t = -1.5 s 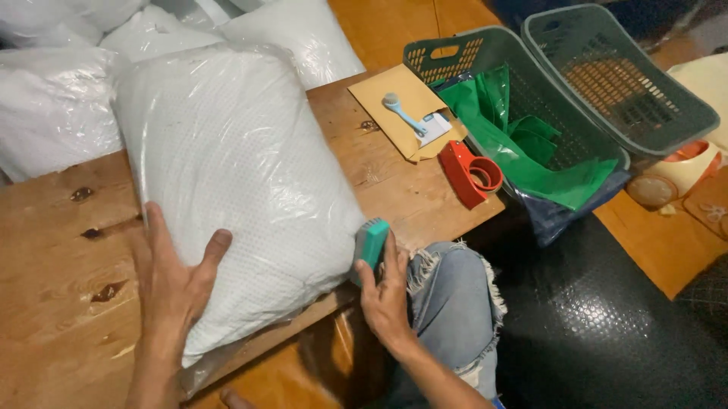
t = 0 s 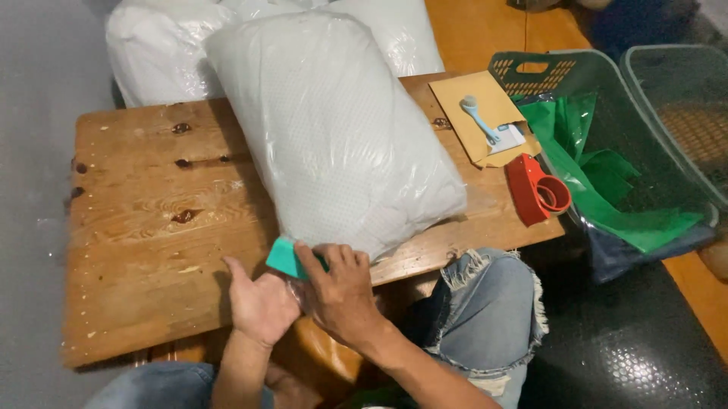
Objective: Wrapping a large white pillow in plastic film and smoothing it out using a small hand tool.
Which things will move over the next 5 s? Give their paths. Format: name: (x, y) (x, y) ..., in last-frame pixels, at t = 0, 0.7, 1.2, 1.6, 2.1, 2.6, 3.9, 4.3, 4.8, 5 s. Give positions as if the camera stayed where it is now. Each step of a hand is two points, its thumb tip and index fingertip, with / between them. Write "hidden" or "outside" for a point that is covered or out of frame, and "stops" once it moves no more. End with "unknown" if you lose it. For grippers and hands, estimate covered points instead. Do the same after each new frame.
large white textured pillow in clear plastic: (336, 136) (327, 142) (317, 149) (315, 151) (281, 157) (280, 158) (247, 190) (257, 181) (244, 181) (229, 194)
teal hand brush: (290, 260) (361, 251) (437, 221) (424, 213) (370, 279) (366, 269) (425, 153) (333, 194) (255, 205) (364, 94)
left hand: (226, 252)/(299, 241) (303, 269)/(307, 268) (266, 270)/(275, 276) (262, 275)/(270, 279) (179, 254)/(136, 244) (300, 291)/(292, 288) (154, 273)/(88, 222) (223, 194)/(147, 169) (251, 252)/(167, 210) (273, 247)/(175, 215)
right hand: (295, 276)/(298, 245) (366, 263)/(376, 240) (422, 232)/(446, 218) (416, 224)/(446, 194) (365, 289)/(370, 257) (358, 287)/(380, 249) (406, 167)/(435, 141) (336, 211)/(346, 182) (272, 216)/(257, 184) (357, 117)/(364, 83)

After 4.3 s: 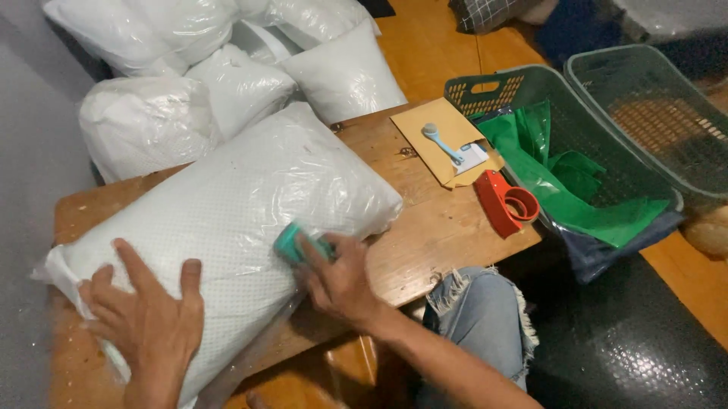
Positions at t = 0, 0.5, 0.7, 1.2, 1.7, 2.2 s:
large white textured pillow in clear plastic: (227, 244) (213, 248) (200, 263) (200, 266) stops
teal hand brush: (301, 247) (225, 270) (321, 147) (247, 161) (172, 222) hidden
left hand: (194, 264)/(117, 251) (224, 319)/(140, 288) (249, 308)/(148, 292) (262, 322)/(164, 310) (264, 331)/(169, 318) (271, 328)/(173, 325)
right hand: (309, 261)/(311, 234) (244, 277)/(224, 251) (317, 169)/(319, 138) (264, 182)/(243, 152) (199, 220)/(171, 199) (139, 206)/(143, 186)

